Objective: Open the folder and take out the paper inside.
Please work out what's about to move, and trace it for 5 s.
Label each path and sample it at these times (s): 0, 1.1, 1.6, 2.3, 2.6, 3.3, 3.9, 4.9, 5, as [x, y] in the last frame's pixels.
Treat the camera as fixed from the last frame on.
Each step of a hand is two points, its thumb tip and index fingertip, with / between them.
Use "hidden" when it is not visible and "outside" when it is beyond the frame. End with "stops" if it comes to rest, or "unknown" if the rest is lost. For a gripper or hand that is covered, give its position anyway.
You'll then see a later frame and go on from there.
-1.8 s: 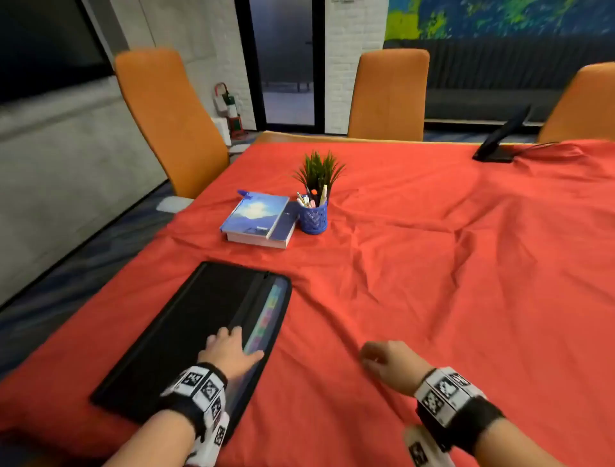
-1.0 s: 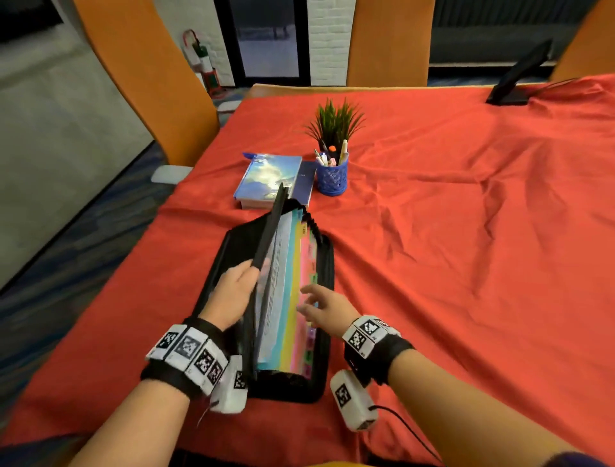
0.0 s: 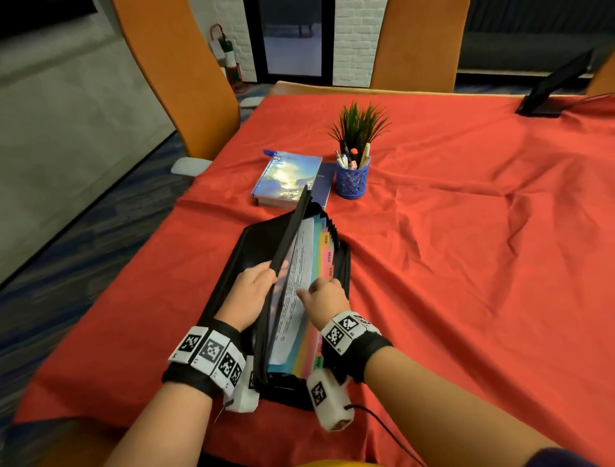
black accordion folder: [283, 300] [262, 325] [280, 322] [272, 320] [266, 314] [285, 304] [297, 299] [288, 291] [286, 290]
papers headed July: [296, 287] [360, 304] [400, 323] [409, 325] [409, 325] [409, 325] hidden hidden hidden
papers headed December, table: hidden hidden hidden [285, 306] [277, 303] [305, 278] [418, 325] stops
left hand: [281, 269]/[293, 276] [260, 286]/[260, 304] [249, 283]/[251, 289] [243, 282]/[241, 298] [224, 272]/[220, 284] [257, 254]/[250, 268] [259, 261]/[277, 231] [251, 264]/[271, 236] [249, 264]/[270, 236]
right hand: [296, 292]/[310, 295] [410, 315]/[408, 312] [427, 320]/[447, 301] [265, 312]/[296, 318] [271, 320]/[283, 318] [318, 285]/[312, 284] [482, 344]/[479, 334] [289, 300]/[305, 278] [305, 300]/[314, 270]

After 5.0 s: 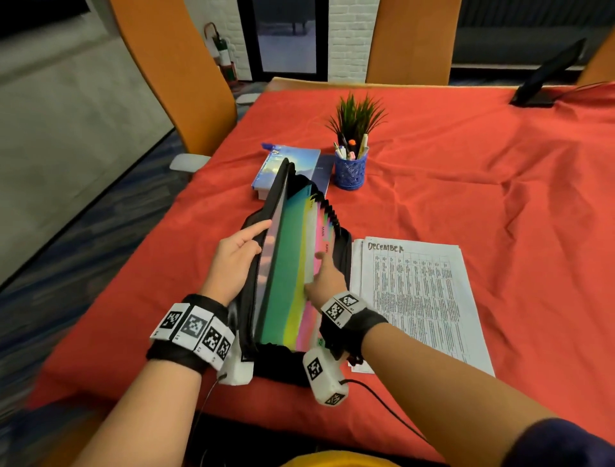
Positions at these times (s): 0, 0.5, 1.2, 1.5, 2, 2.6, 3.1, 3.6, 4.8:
black accordion folder: [290, 274] [293, 276] [292, 275] [286, 274] [283, 277] [289, 275] [284, 272] [270, 265] [268, 260]
papers headed November: [310, 255] [395, 288] [419, 307] [419, 307] [419, 307] hidden hidden hidden hidden
papers headed September: hidden hidden [306, 268] [307, 265] [355, 274] [416, 301] [416, 301] [416, 301] hidden
papers headed May: hidden hidden hidden hidden hidden hidden [306, 266] [299, 262] [408, 295]
left hand: [253, 249]/[273, 221] [259, 249]/[278, 221] [251, 246]/[270, 217] [246, 247]/[264, 217] [249, 247]/[269, 221] [244, 247]/[264, 220] [236, 245]/[255, 217] [214, 235]/[231, 209] [211, 216]/[235, 197]
right hand: [308, 286]/[316, 257] [450, 311]/[456, 295] [288, 288]/[305, 280] [285, 287]/[314, 274] [398, 288]/[406, 274] [347, 275]/[345, 268] [282, 289]/[313, 273] [279, 287]/[287, 278] [375, 264]/[372, 257]

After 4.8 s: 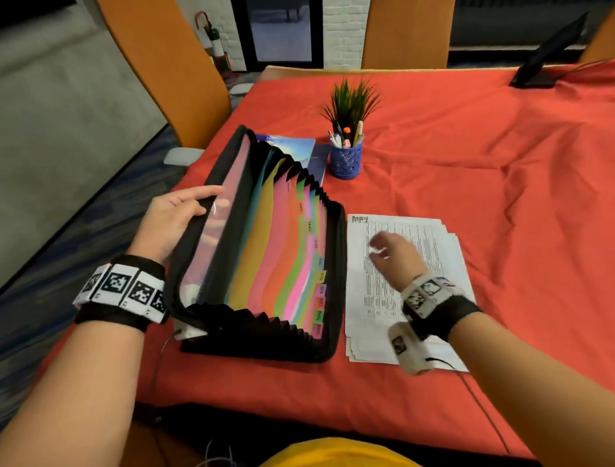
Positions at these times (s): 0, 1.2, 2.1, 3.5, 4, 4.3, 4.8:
black accordion folder: [261, 252] [258, 249] [262, 251] [257, 246] [254, 246] [267, 250] [279, 249]
papers headed November: hidden [316, 253] [409, 290] [409, 290] [409, 290] hidden hidden
papers headed December, text: hidden hidden hidden [301, 246] [359, 252] [403, 284] [415, 282]
left hand: [201, 209]/[224, 189] [197, 215]/[220, 193] [201, 216]/[224, 193] [199, 214]/[219, 190] [194, 212]/[213, 188] [210, 215]/[233, 194] [213, 217]/[241, 198]
right hand: [371, 253]/[368, 246] [349, 261]/[335, 250] [291, 276]/[306, 273] [279, 262]/[285, 266] [414, 266]/[402, 258] [457, 291]/[445, 289] [322, 293]/[322, 292]

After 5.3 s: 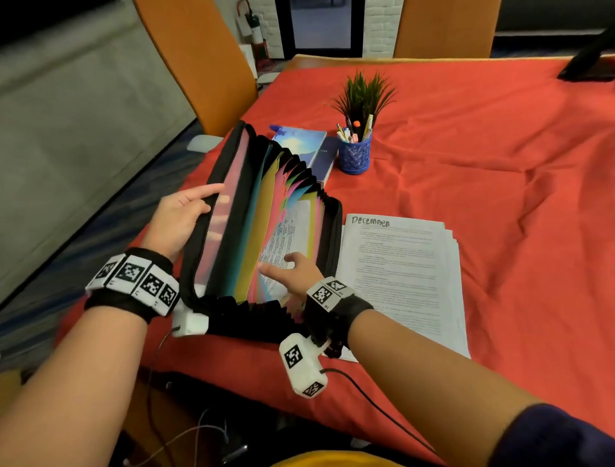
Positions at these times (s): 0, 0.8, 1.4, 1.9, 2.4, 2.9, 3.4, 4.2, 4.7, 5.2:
black accordion folder: [261, 241] [243, 237] [236, 242] [233, 236] [231, 221] [231, 225] [236, 228] [236, 226] [225, 224] [235, 225]
papers headed February: [290, 246] [282, 238] [311, 253] [376, 288] [376, 288] [376, 288] [376, 288] [376, 288] [376, 288] hidden
papers headed March: hidden hidden hidden hidden [266, 233] [267, 223] [271, 227] [278, 232] [311, 241] [356, 267]
left hand: [204, 207]/[228, 185] [190, 204]/[209, 181] [178, 202]/[197, 180] [167, 190]/[185, 165] [164, 183]/[180, 160] [176, 187]/[190, 165] [183, 190]/[198, 169] [185, 189]/[200, 166] [172, 185]/[185, 163] [176, 184]/[194, 162]
right hand: [256, 263]/[286, 257] [257, 252]/[279, 263] [341, 259]/[338, 251] [431, 276]/[427, 265] [278, 245]/[294, 241] [264, 248]/[284, 262] [285, 265]/[291, 274] [275, 250]/[283, 253] [364, 265]/[347, 256] [374, 255]/[374, 246]

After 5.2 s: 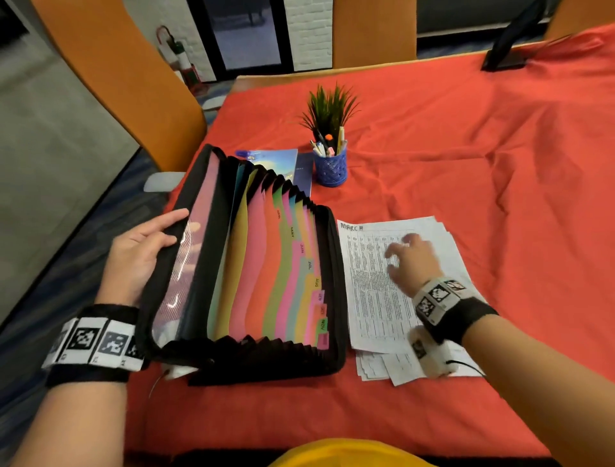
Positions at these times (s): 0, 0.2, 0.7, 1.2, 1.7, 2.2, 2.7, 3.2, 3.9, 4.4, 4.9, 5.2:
black accordion folder: [248, 270] [240, 268] [228, 266] [237, 271] [233, 273] [221, 271] [211, 269] [211, 268] [208, 267] [219, 272] [213, 266] [208, 267]
papers headed March: hidden hidden [276, 264] [283, 264] [288, 266] [354, 266] [374, 294] stops
papers headed April: hidden hidden hidden hidden hidden hidden hidden hidden [262, 255] [278, 257] [286, 258] [347, 260]
left hand: [172, 239]/[190, 211] [161, 237]/[177, 209] [144, 244]/[159, 216] [166, 248]/[177, 217] [155, 248]/[168, 221] [138, 247]/[153, 219] [113, 247]/[133, 224] [116, 250]/[132, 222] [121, 250]/[133, 222] [132, 253]/[146, 225] [128, 247]/[141, 223] [126, 243]/[142, 217]
right hand: [390, 265]/[386, 256] [318, 284]/[320, 285] [260, 281]/[295, 269] [277, 283]/[304, 289] [286, 295]/[284, 289] [422, 272]/[404, 265] [368, 252]/[363, 243] [256, 286]/[269, 267] [254, 287]/[257, 286] [273, 287]/[274, 294] [291, 265]/[289, 263] [407, 263]/[395, 253]

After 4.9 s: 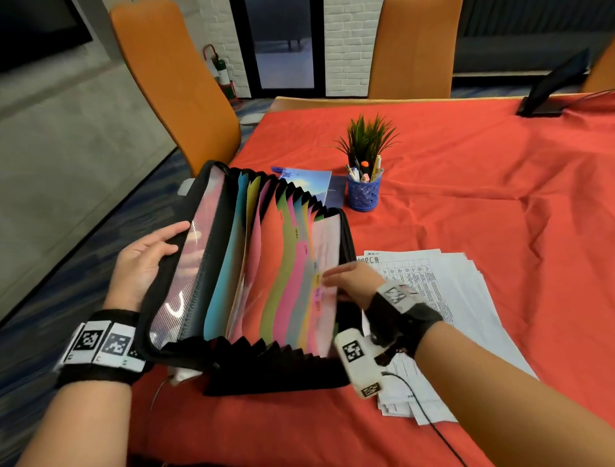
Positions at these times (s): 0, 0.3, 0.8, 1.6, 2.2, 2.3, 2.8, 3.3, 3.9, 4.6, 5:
black accordion folder: [250, 277] [245, 277] [261, 275] [247, 275] [236, 275] [235, 274] [244, 275] [237, 274] [227, 274] [228, 272] [235, 268]
papers headed April: [327, 279] [382, 288] [418, 325] [418, 325] [418, 325] [418, 325] hidden hidden hidden hidden hidden
papers headed June: hidden hidden hidden [311, 267] [342, 273] [364, 270] [410, 315] stops
left hand: [174, 249]/[191, 227] [174, 245]/[192, 222] [186, 241]/[200, 216] [168, 247]/[184, 222] [159, 243]/[175, 219] [154, 244]/[168, 218] [157, 245]/[172, 221] [156, 248]/[170, 224] [147, 248]/[163, 225] [142, 241]/[160, 215] [166, 218]/[189, 200]
right hand: [324, 285]/[321, 283] [440, 299]/[429, 287] [382, 267]/[376, 258] [299, 278]/[301, 284] [365, 254]/[358, 257] [402, 261]/[394, 262] [431, 288]/[425, 276] [300, 289]/[309, 295] [225, 311]/[222, 294] [261, 282]/[305, 295] [457, 315]/[470, 308]

